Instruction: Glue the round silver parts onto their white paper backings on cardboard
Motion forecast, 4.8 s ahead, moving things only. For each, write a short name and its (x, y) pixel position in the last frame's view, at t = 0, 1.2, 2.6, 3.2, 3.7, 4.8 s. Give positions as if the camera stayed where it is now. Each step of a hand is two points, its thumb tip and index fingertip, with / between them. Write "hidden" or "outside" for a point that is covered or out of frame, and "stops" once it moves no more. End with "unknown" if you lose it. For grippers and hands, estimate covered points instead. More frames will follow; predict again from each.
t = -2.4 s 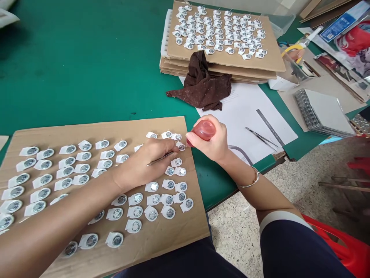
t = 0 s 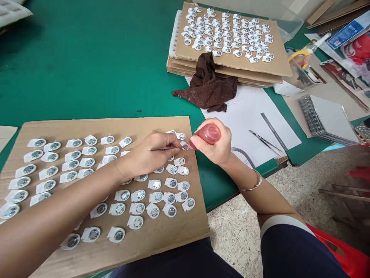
red glue squeeze bottle: (207, 135) (205, 136) (207, 133) (192, 142) (191, 142) (193, 140)
metal tweezers: (165, 148) (164, 146) (167, 204) (184, 212) stops
left hand: (181, 149)/(183, 153) (179, 149)/(182, 150) (170, 184)/(179, 183) (182, 187)/(184, 182) stops
right hand: (190, 139)/(201, 132) (187, 141)/(197, 132) (193, 131)/(203, 126) (175, 150)/(187, 140) (175, 151)/(186, 140) (175, 149)/(187, 136)

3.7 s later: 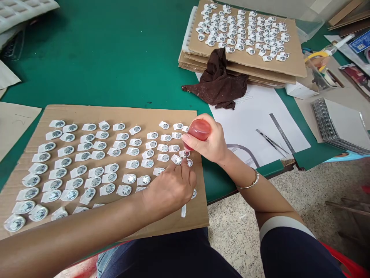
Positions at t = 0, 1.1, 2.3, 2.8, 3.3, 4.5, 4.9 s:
red glue squeeze bottle: (198, 132) (200, 130) (238, 141) (221, 155) (218, 155) (217, 158) (217, 159)
metal tweezers: (184, 199) (184, 198) (170, 175) (169, 176) (167, 177) (168, 175) (167, 174)
left hand: (185, 176)/(187, 173) (186, 175)/(188, 173) (174, 168)/(179, 172) (176, 167)/(183, 170) (173, 169)/(182, 171) (177, 167)/(181, 172) (180, 166)/(181, 172)
right hand: (182, 138)/(193, 130) (182, 137)/(195, 126) (215, 146)/(228, 128) (207, 155)/(216, 146) (203, 156)/(213, 146) (203, 159)/(212, 149) (202, 160)/(211, 150)

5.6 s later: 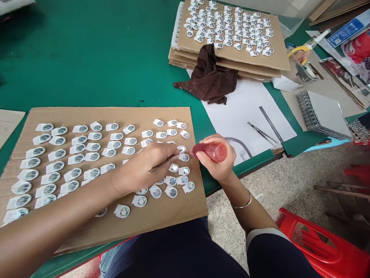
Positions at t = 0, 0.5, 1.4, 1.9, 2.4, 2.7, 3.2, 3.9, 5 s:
red glue squeeze bottle: (211, 151) (209, 152) (210, 152) (208, 153) (232, 127) (224, 134) (216, 138) (202, 143) (203, 142)
metal tweezers: (162, 163) (160, 158) (159, 144) (156, 152) (153, 162) (164, 185) (171, 194) (180, 206) (179, 205)
left hand: (177, 156)/(178, 163) (175, 154)/(178, 159) (176, 149)/(175, 151) unknown
right hand: (197, 154)/(205, 144) (195, 155)/(203, 145) (196, 154)/(205, 144) (194, 157)/(202, 146) (244, 120)/(231, 115) (226, 127)/(220, 124) (213, 134)/(212, 131) (187, 146)/(196, 139) (188, 144)/(198, 136)

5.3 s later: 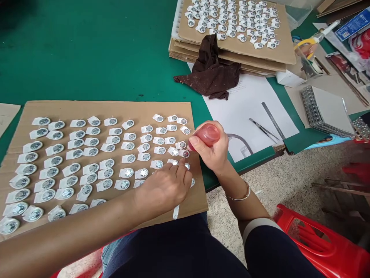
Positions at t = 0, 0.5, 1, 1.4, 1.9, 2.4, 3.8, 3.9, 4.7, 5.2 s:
red glue squeeze bottle: (205, 137) (208, 137) (209, 148) (223, 151) (218, 148) (217, 149) (217, 149) (217, 150) (215, 151) (213, 151)
metal tweezers: (178, 201) (178, 200) (173, 195) (166, 172) (166, 173) (166, 173) (165, 170) (163, 168) (162, 162) (162, 159)
left hand: (181, 175)/(184, 174) (182, 174)/(184, 174) (173, 172)/(181, 176) (181, 164)/(179, 173) (180, 165)/(182, 172) (180, 165)/(182, 172) (179, 164)/(186, 168) (177, 164)/(184, 167) (175, 161)/(182, 163) (176, 159)/(182, 161)
right hand: (190, 138)/(200, 131) (192, 139)/(203, 132) (189, 152)/(203, 140) (209, 148)/(217, 142) (204, 146)/(212, 142) (203, 149)/(212, 143) (204, 147)/(212, 144) (203, 148)/(211, 144) (201, 150)/(210, 144) (198, 152)/(206, 145)

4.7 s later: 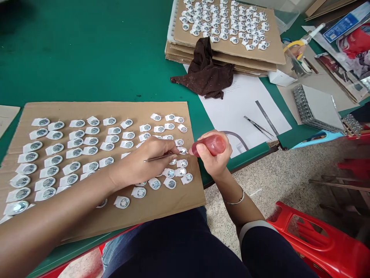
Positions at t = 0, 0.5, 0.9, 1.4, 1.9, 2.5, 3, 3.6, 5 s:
red glue squeeze bottle: (210, 145) (208, 146) (207, 145) (223, 128) (216, 136) (202, 144) (199, 146) (199, 146) (228, 158)
metal tweezers: (160, 158) (160, 156) (162, 155) (151, 185) (165, 195) (184, 215) (185, 215) (184, 215) (169, 178)
left hand: (173, 157)/(180, 159) (174, 155)/(179, 157) (175, 154)/(180, 157) (175, 175)/(178, 169) (177, 182)/(184, 179) (185, 190)/(187, 183) (185, 188)/(187, 182) (185, 190)/(188, 182) (177, 173)/(180, 182)
right hand: (197, 145)/(205, 140) (194, 147)/(202, 140) (194, 146)/(202, 140) (228, 121)/(222, 117) (213, 132)/(219, 122) (188, 146)/(197, 135) (185, 148)/(195, 136) (184, 148)/(196, 136) (215, 158)/(228, 138)

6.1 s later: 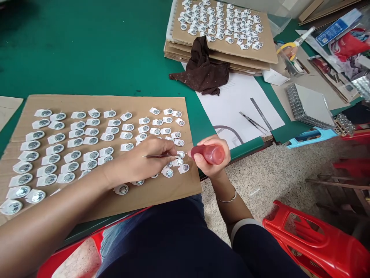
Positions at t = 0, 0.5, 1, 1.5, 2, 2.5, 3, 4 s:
red glue squeeze bottle: (210, 154) (210, 155) (210, 156) (210, 155) (209, 156) (206, 159) (206, 159) (224, 141)
metal tweezers: (162, 156) (162, 156) (162, 156) (162, 155) (162, 154) (160, 152) (159, 150) (142, 146)
left hand: (175, 157)/(175, 161) (175, 156)/(175, 161) (175, 157)/(175, 161) (175, 157)/(175, 160) (175, 156)/(176, 161) (174, 156)/(174, 160) (174, 155)/(174, 157) (167, 150)/(169, 151)
right hand: (193, 156)/(205, 145) (194, 157)/(206, 147) (194, 157)/(205, 147) (195, 157)/(205, 147) (193, 160)/(203, 148) (190, 163)/(200, 150) (190, 165)/(200, 150) (233, 136)/(225, 134)

